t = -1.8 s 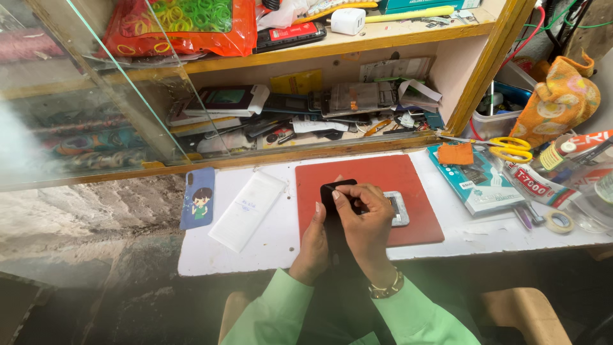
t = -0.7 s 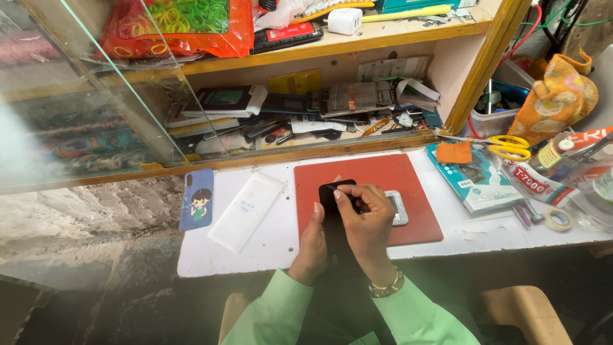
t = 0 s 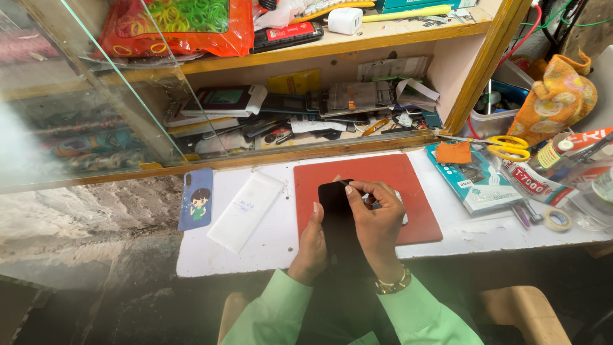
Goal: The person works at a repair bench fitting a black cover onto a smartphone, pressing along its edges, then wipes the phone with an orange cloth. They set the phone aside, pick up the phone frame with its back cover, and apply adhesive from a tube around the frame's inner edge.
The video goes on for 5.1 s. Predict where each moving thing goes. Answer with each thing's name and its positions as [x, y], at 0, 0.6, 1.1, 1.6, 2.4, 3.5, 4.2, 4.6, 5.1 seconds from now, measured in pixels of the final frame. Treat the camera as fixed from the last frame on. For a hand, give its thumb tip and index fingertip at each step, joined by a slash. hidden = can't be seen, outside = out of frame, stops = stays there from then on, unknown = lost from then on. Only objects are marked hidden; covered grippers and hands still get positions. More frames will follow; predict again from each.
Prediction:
blue and black phone back cover: [341, 220] [340, 220] [341, 221] [341, 221] [342, 221] [341, 221] [339, 220] [325, 216] [366, 216]
small thin metal blade: [346, 185] [337, 187] [345, 186] [348, 185] [357, 183] [353, 185] [363, 185] [353, 234] [344, 219]
left hand: [316, 203]/[338, 184] [314, 203]/[337, 185] [314, 203]/[337, 184] [314, 203]/[337, 184] [315, 203]/[338, 184] [313, 203]/[336, 184] [310, 202]/[337, 179] [291, 201]/[315, 175] [333, 205]/[334, 196]
right hand: [347, 187]/[351, 186] [341, 192]/[343, 189] [347, 190]/[351, 187] [351, 189]/[354, 185] [358, 185]/[361, 182] [355, 189]/[359, 185] [369, 194]/[368, 191] [362, 238]/[359, 231] [394, 207]/[392, 203]

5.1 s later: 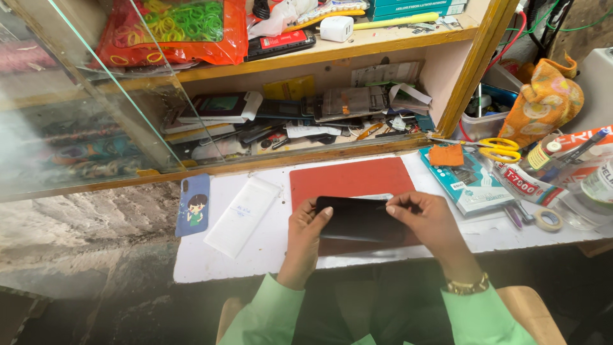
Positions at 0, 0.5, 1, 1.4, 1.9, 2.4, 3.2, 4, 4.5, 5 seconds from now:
blue and black phone back cover: [362, 219] [361, 216] [362, 216] [362, 216] [360, 214] [360, 212] [359, 212] [350, 195] [353, 193] [356, 193]
small thin metal blade: [340, 222] [330, 207] hidden hidden hidden hidden [339, 199] hidden hidden hidden
left hand: [330, 209]/[330, 199] [333, 211]/[337, 205] [337, 212]/[339, 206] [335, 212]/[338, 205] [333, 211]/[337, 203] [332, 210]/[336, 203] [333, 210]/[335, 202] [347, 229]/[356, 217] [347, 229]/[361, 217] [340, 225]/[351, 211]
right hand: [390, 210]/[388, 206] [336, 210]/[337, 205] [339, 203]/[341, 199] [338, 205]/[340, 201] [334, 207]/[336, 203] [333, 206]/[336, 202] [345, 205]/[347, 200] [401, 207]/[393, 204] [395, 206]/[385, 199] [394, 206]/[386, 202]

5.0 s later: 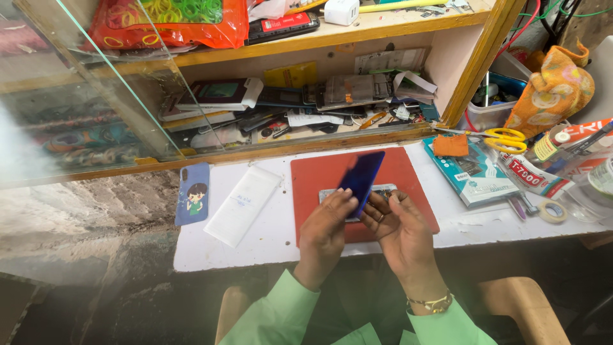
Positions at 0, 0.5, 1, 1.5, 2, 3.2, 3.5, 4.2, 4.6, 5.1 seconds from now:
blue and black phone back cover: [358, 184] [363, 199] stops
small thin metal blade: hidden hidden hidden hidden [348, 189] [347, 189] [357, 186] [349, 188] [362, 186] [366, 185]
left hand: [341, 216]/[353, 201] [335, 205]/[339, 198] [336, 205]/[339, 194] stops
right hand: [396, 197]/[388, 193] [339, 199]/[342, 196] [343, 192]/[347, 191] [343, 193]/[346, 191] [351, 192]/[354, 189] [350, 192]/[353, 190] [360, 189]/[362, 187] [354, 193]/[358, 191] [365, 189]/[367, 187] [370, 188]/[372, 186]

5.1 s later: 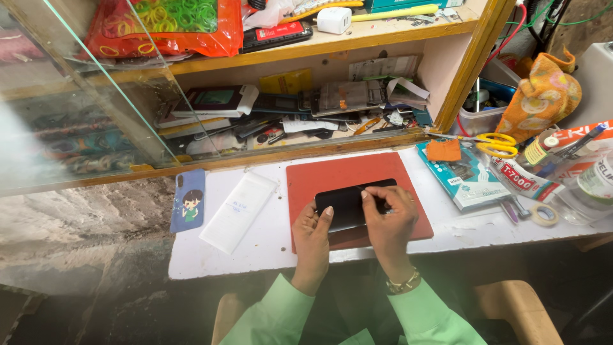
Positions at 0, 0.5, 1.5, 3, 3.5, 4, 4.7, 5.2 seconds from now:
small thin metal blade: [361, 190] [364, 188] [371, 187] [373, 188] [375, 186] [376, 187] [381, 185] [383, 184]
right hand: [365, 193]/[367, 191] [367, 192]/[371, 189] [375, 191]/[378, 188] [377, 191]/[381, 189] [379, 190]/[383, 186] [379, 191]/[383, 188] [384, 189]/[389, 185] [385, 189]/[389, 185]

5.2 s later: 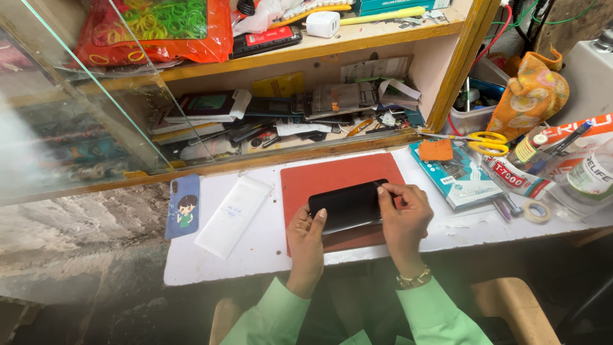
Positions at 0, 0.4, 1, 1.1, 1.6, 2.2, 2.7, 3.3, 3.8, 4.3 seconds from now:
blue and black phone back cover: [350, 206] [349, 206] [375, 212] [377, 210] [378, 206] [351, 200] stops
small thin metal blade: [377, 185] [378, 185] [414, 183] [419, 182] [424, 181] [401, 181] [383, 182] [385, 181] [390, 180] [393, 180]
left hand: [322, 210]/[324, 199] [321, 211]/[324, 200] [364, 253]/[378, 243] [363, 256]/[379, 244] [358, 253]/[373, 240] [329, 220]/[327, 204] [324, 215]/[320, 197] stops
right hand: [380, 189]/[384, 185] [381, 190]/[385, 186] [420, 187]/[418, 186] [423, 187]/[421, 185] [430, 186]/[426, 184] [414, 192]/[414, 189] [386, 185]/[389, 184] [389, 184]/[392, 182] [392, 186]/[396, 184] [395, 185]/[398, 183]

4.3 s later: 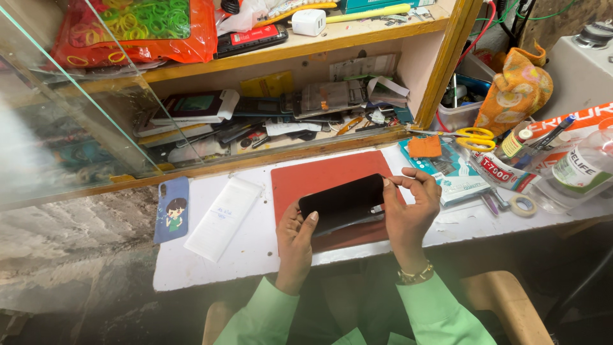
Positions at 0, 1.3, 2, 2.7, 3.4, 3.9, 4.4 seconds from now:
blue and black phone back cover: [343, 203] [343, 202] [342, 197] [351, 227] [338, 234] stops
small thin metal blade: [384, 177] [385, 176] [366, 194] [347, 211] [329, 203] [325, 197] [329, 195]
left hand: [315, 215]/[311, 194] [315, 215]/[310, 193] [314, 213]/[308, 196] [326, 222]/[327, 200] [324, 217]/[336, 204] [328, 216]/[341, 202] [330, 218]/[340, 200]
right hand: [386, 182]/[389, 180] [387, 181]/[392, 178] [355, 210]/[355, 210] [358, 213]/[357, 211] [335, 207]/[338, 200] [330, 200]/[332, 196] [331, 197]/[334, 194]

